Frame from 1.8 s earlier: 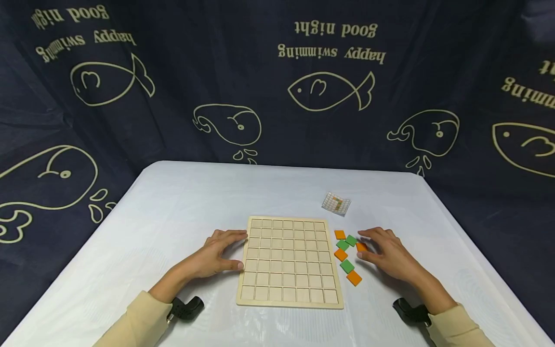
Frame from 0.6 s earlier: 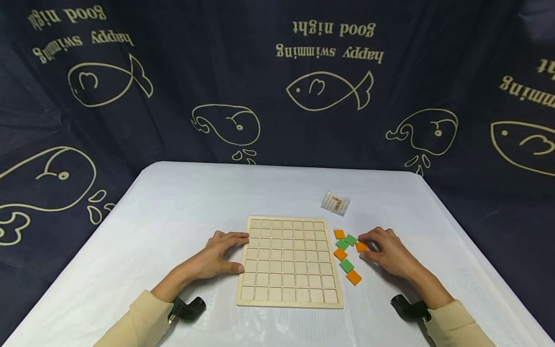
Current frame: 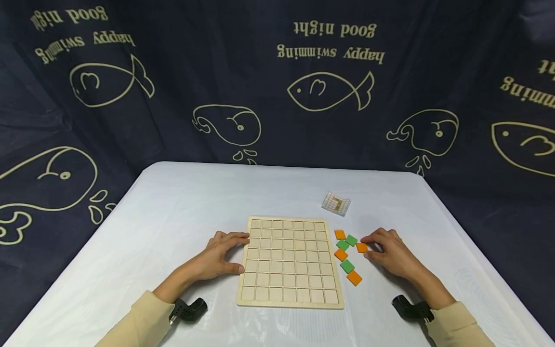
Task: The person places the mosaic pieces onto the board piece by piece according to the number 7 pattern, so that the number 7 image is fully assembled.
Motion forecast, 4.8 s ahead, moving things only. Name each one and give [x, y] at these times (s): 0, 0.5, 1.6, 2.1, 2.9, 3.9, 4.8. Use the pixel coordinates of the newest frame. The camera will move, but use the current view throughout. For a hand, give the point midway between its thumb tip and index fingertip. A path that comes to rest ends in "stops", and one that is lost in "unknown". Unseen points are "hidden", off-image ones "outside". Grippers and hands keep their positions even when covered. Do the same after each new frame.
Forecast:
orange square mosaic tile: [362, 248] [362, 248] [344, 239] [327, 231] [299, 231] [284, 230] [282, 232]
right hand: [366, 249] [366, 251] [348, 242] [329, 234] [302, 233] [287, 232] [284, 234]

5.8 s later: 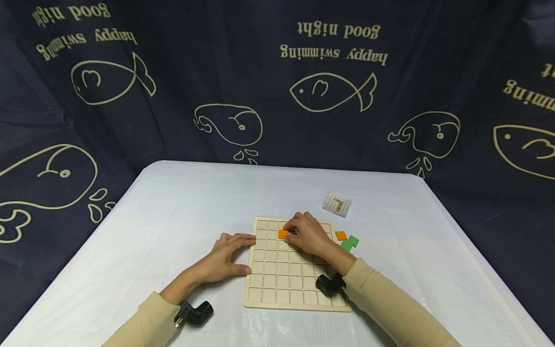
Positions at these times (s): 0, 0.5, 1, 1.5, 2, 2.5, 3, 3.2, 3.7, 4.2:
right hand: [285, 236] [285, 235] [287, 231] [301, 225] [323, 225] [340, 231] [353, 238] [355, 240] [358, 244] [358, 244]

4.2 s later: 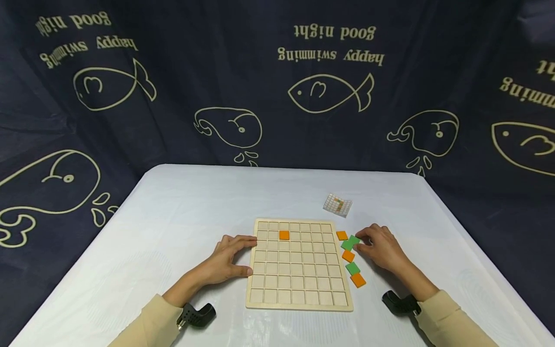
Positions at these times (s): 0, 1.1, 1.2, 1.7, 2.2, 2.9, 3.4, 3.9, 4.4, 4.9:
green square mosaic tile: [354, 240] [353, 237] [353, 236] [341, 231] [325, 228] [310, 226] [303, 227] [295, 229] [295, 231] [295, 234]
right hand: [359, 243] [359, 240] [358, 239] [345, 234] [329, 231] [313, 230] [305, 230] [298, 231] [296, 233] [297, 237]

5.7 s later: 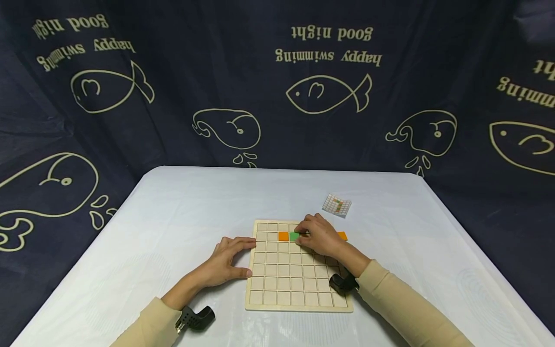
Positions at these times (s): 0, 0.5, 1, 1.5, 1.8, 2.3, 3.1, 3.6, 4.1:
right hand: [296, 239] [295, 239] [296, 236] [300, 232] [306, 231] [325, 229] [339, 235] stops

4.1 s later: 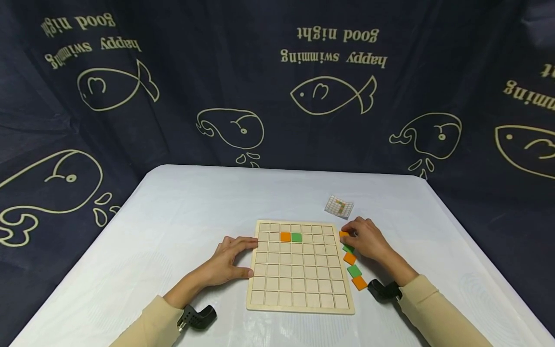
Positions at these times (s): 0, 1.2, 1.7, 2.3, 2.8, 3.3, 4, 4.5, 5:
orange square mosaic tile: [344, 235] [344, 235] [341, 232] [330, 230] [321, 230] [315, 231] [309, 231] [308, 234] [307, 238]
right hand: [343, 236] [347, 237] [345, 234] [334, 232] [324, 233] [318, 234] [312, 234] [310, 237] [309, 240]

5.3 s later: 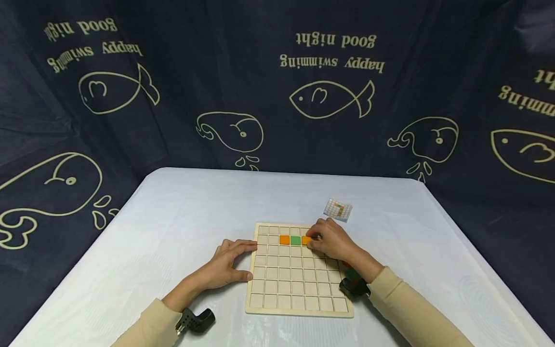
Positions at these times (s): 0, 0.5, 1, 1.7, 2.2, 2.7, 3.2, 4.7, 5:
right hand: [308, 243] [308, 243] [313, 237] [334, 239] [345, 246] [350, 253] [352, 255] [360, 258] [360, 257]

